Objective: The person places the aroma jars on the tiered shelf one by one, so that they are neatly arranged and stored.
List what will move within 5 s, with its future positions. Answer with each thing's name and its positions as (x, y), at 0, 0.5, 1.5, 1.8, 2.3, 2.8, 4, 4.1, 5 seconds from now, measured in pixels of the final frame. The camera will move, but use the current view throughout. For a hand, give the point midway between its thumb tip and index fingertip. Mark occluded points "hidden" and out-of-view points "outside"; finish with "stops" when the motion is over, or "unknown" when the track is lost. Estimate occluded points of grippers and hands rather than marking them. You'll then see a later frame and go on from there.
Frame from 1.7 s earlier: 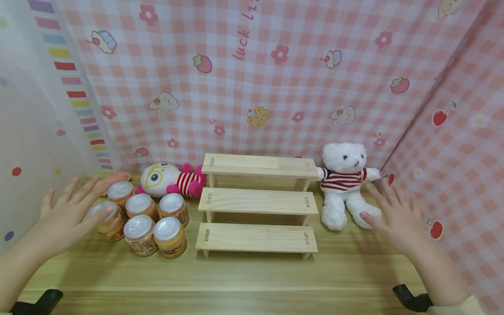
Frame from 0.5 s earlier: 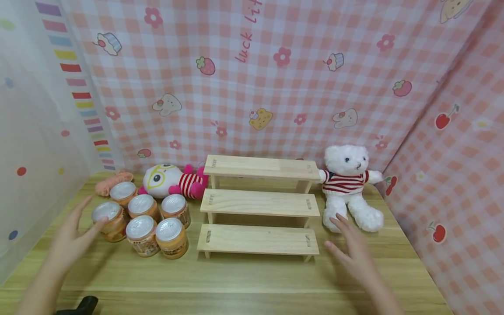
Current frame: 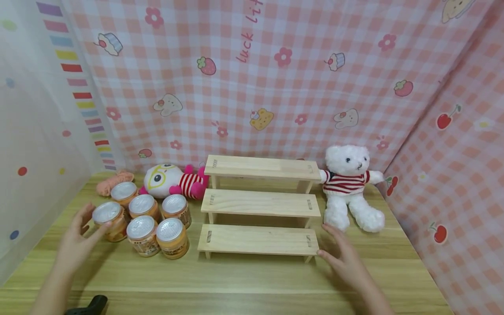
orange aroma jar with silver lid: (112, 221) (111, 222) (110, 222) (106, 220) (100, 208) (102, 192) (176, 164) (184, 162) (254, 152)
left hand: (105, 210) (113, 212) (111, 212) (108, 210) (101, 199) (106, 183) (176, 154) (184, 152) (252, 141)

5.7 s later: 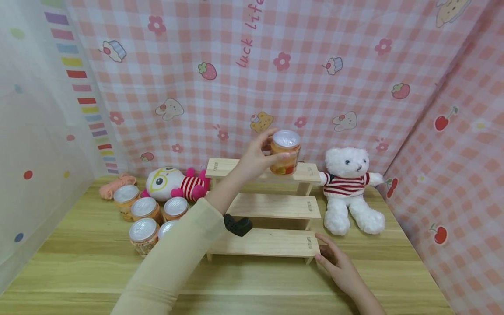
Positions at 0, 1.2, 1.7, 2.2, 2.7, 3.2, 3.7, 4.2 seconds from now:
left hand: (284, 142) (288, 144) (288, 145) (279, 145) (260, 148) (233, 165) (202, 182) (170, 198)

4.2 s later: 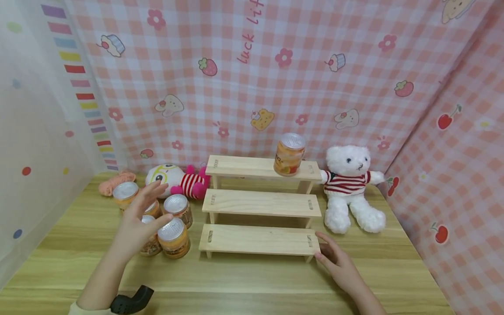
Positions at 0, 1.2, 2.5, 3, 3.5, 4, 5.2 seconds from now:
orange aroma jar with silver lid: (148, 238) (148, 238) (145, 236) (140, 236) (132, 227) (135, 211) (207, 172)
left hand: (170, 196) (140, 225) (146, 227) (140, 226) (133, 218) (135, 202) (207, 162)

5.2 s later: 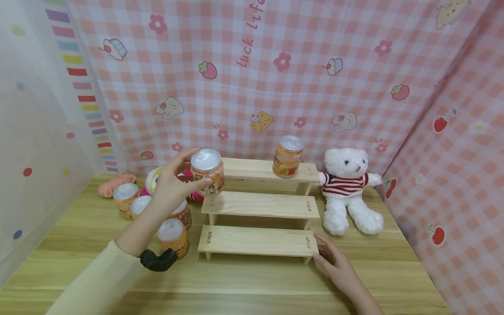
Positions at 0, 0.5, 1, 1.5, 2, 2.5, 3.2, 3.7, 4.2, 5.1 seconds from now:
orange aroma jar with silver lid: (207, 172) (230, 156) (243, 154) stops
left hand: (206, 163) (229, 147) (243, 143) (245, 143) (243, 143) (232, 148) (198, 177) (183, 200) (175, 216) (178, 227)

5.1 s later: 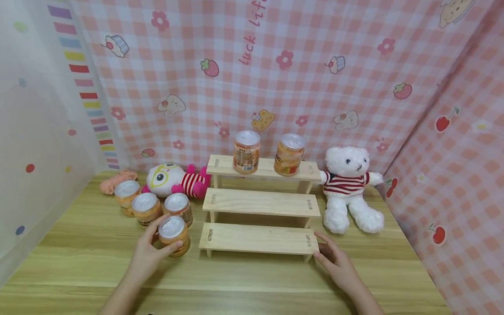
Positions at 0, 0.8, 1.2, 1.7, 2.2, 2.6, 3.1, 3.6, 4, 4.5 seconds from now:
orange aroma jar with silver lid: (174, 236) (173, 237) (172, 233) (177, 222) (196, 210) (225, 202) (259, 195) (284, 191) (289, 189) (292, 193)
left hand: (179, 225) (177, 226) (177, 221) (182, 210) (201, 199) (229, 192) (263, 184) (286, 181) (291, 179) (295, 182)

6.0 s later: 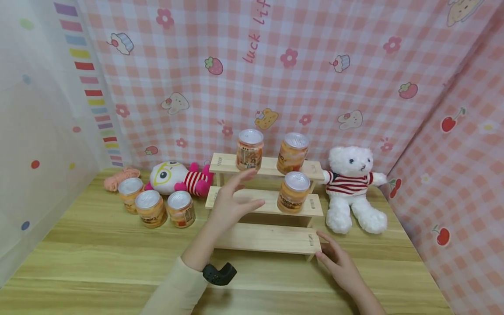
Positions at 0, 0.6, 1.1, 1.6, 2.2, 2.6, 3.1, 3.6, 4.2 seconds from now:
left hand: (259, 184) (208, 185) (171, 189) (149, 190) (152, 195) (154, 197) (153, 198) (153, 198) (148, 191)

